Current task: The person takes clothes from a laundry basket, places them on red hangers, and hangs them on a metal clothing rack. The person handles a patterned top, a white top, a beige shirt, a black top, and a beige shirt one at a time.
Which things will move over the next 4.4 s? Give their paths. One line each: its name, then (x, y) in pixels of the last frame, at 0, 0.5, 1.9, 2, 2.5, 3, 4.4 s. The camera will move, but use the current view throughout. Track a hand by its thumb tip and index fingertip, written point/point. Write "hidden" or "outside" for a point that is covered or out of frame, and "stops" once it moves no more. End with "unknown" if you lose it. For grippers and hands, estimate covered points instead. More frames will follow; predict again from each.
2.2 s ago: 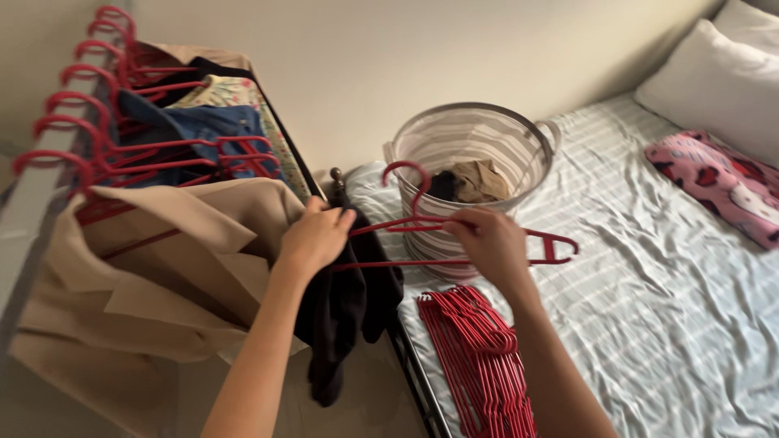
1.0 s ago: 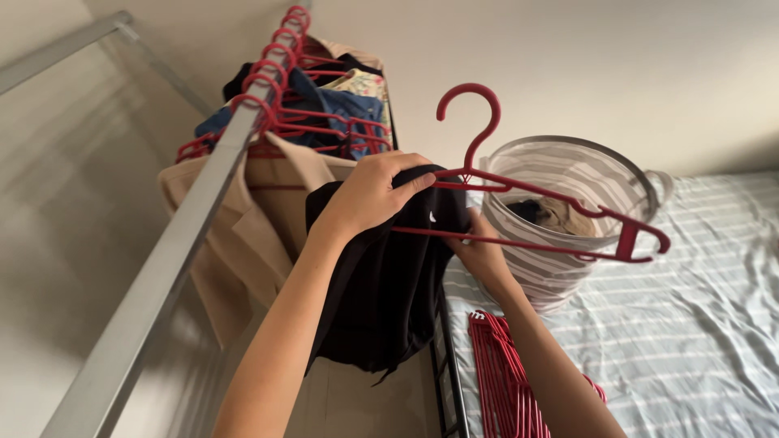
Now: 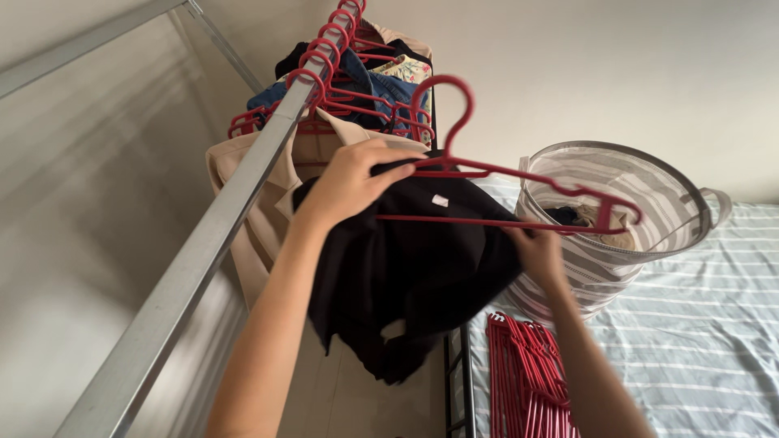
black blazer: (414, 262) (420, 236) (412, 244) (410, 245) (450, 245) (467, 253) (397, 227)
red plastic hanger: (448, 183) (428, 155) (428, 180) (430, 183) (433, 194) (471, 183) (352, 148)
left hand: (416, 169)/(423, 149) (393, 154)/(396, 133) (396, 172)/(402, 148) (397, 175)/(405, 149) (341, 176)/(338, 139) (367, 179)/(368, 166) (284, 156)/(267, 150)
right hand: (510, 228)/(509, 224) (535, 199)/(545, 171) (499, 223)/(521, 182) (492, 199)/(499, 188) (518, 203)/(513, 190) (538, 195)/(538, 176) (548, 198)/(549, 220)

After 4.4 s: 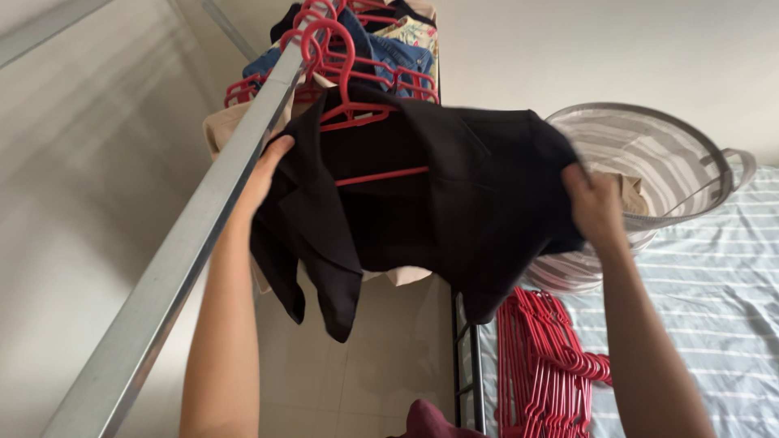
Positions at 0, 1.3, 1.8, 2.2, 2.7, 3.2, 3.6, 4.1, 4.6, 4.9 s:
black blazer: (408, 207) (357, 217) (345, 207) (322, 208) stops
red plastic hanger: (359, 125) (312, 134) (310, 133) (316, 122) stops
beige collared shirt: (631, 195) (631, 195) (631, 195) (631, 195) (631, 195) (631, 195) (616, 203) (671, 184) (738, 161) (715, 193)
left hand: (288, 137)/(270, 132) (264, 137)/(259, 132) (262, 143)/(252, 131) (394, 192)/(382, 168) (540, 220)/(548, 213) (593, 203)/(596, 200) (593, 229)/(591, 202) (649, 213)/(655, 217) (615, 227)/(635, 190) (606, 188)/(627, 189)
right hand: (567, 170)/(567, 194) (384, 134)/(385, 129) (387, 141)/(385, 127) (493, 186)/(502, 170) (647, 248)/(634, 237) (675, 235)/(664, 231) (661, 228)/(655, 224) (639, 232)/(667, 231) (777, 197)/(761, 181) (758, 206)/(750, 199)

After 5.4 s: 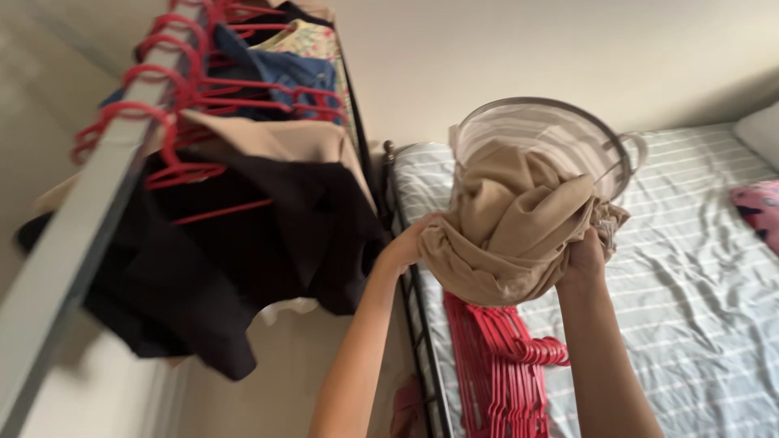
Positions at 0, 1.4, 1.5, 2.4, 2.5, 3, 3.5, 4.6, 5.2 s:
beige collared shirt: (514, 229) (347, 321) (345, 329) (294, 333) (291, 318) (308, 328) (364, 352) (349, 359) (363, 340)
left hand: (449, 237)/(451, 214) (373, 278)/(354, 239) (371, 286)/(350, 244) (309, 184)/(325, 176) (324, 175)/(339, 170) (312, 159)/(328, 158) (379, 278)/(370, 213) (349, 216)/(345, 190) (361, 279)/(359, 229)
right hand: (577, 207)/(555, 200) (396, 227)/(381, 224) (394, 225)/(376, 216) (422, 229)/(416, 229) (401, 254)/(392, 253) (339, 302)/(363, 267) (431, 173)/(414, 170) (421, 203)/(422, 163) (470, 161)/(457, 148)

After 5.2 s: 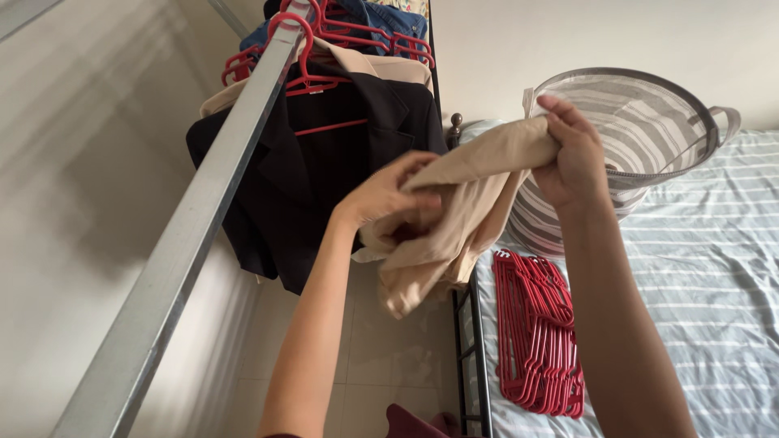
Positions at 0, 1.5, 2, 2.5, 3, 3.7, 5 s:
beige collared shirt: (456, 213) (438, 212) (426, 203) (408, 209) (425, 249) (448, 271) (417, 257)
red plastic hanger: hidden hidden hidden hidden hidden (509, 329) (578, 232)
left hand: (436, 207)/(438, 166) (385, 150)/(389, 141) (307, 140)/(313, 144) (323, 140)/(329, 157) (388, 203)/(399, 221) (444, 229)/(457, 240) (423, 198)/(429, 210)
right hand: (552, 109)/(542, 96) (547, 98)/(536, 101) (552, 106)/(543, 113) (512, 177)/(525, 156) (531, 232)/(525, 231) (515, 323)/(520, 328) (605, 230)/(608, 234)

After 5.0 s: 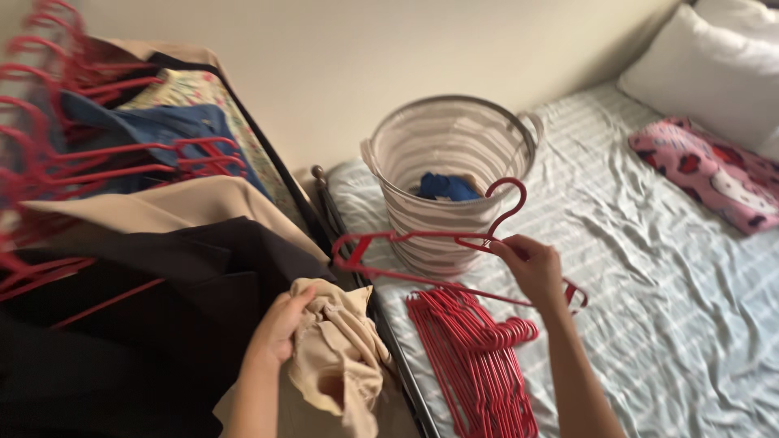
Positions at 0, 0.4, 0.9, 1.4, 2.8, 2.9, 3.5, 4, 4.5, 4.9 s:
beige collared shirt: (335, 353) (313, 365) (296, 356) (305, 358) (261, 351) (257, 338) (262, 337) (237, 339) (238, 347) (266, 313)
red plastic hanger: (475, 255) (421, 264) (408, 236) (365, 249) (240, 268) (226, 266) (214, 282) (211, 250) (197, 262) (269, 259)
left hand: (314, 287)/(327, 294) (289, 269)/(299, 285) (254, 258)/(271, 271) (302, 246)/(303, 233) (143, 306)/(130, 275) (134, 309)/(122, 279) (119, 323)/(122, 285) (123, 294)/(121, 264) (136, 293)/(125, 277) (142, 275)/(143, 269)
right hand: (495, 245)/(500, 246) (426, 247)/(435, 243) (412, 221)/(423, 221) (372, 234)/(382, 230) (360, 235)/(364, 235) (365, 230)/(372, 232) (396, 203)/(391, 196) (317, 281)/(328, 272) (319, 221)/(325, 205) (346, 220)/(339, 210)

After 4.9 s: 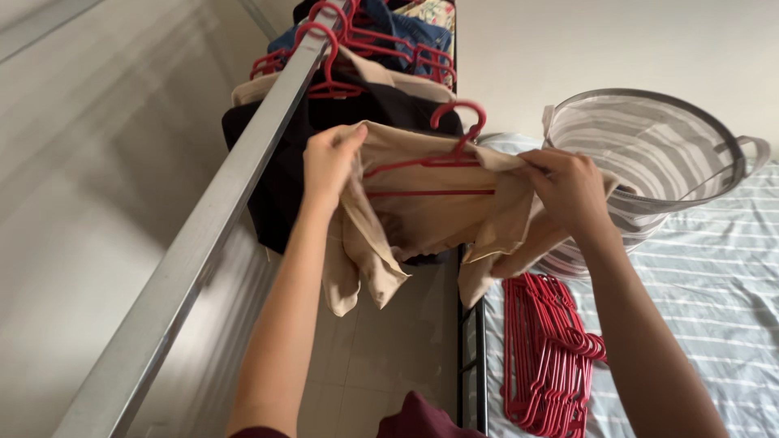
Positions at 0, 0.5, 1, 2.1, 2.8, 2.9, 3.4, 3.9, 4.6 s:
beige collared shirt: (426, 207) (459, 236) (452, 236) (401, 214) (365, 201) (362, 195) (356, 196) (357, 190) (363, 197)
red plastic hanger: (450, 168) (475, 160) (463, 180) (417, 148) (354, 117) (347, 115) (323, 123) stops
left hand: (369, 136)/(368, 132) (396, 172)/(381, 172) (395, 161)/(385, 156) (382, 175)/(374, 164) (215, 147)/(225, 152) (211, 150)/(215, 155) (302, 144)/(281, 120) (286, 120)/(288, 114) (282, 117)/(289, 112)
right hand: (525, 168)/(521, 159) (530, 170)/(537, 159) (528, 181)/(531, 168) (495, 163)/(492, 153) (435, 123)/(435, 113) (424, 120)/(423, 111) (415, 140)/(418, 125) (453, 145)/(448, 150) (433, 149)/(429, 131)

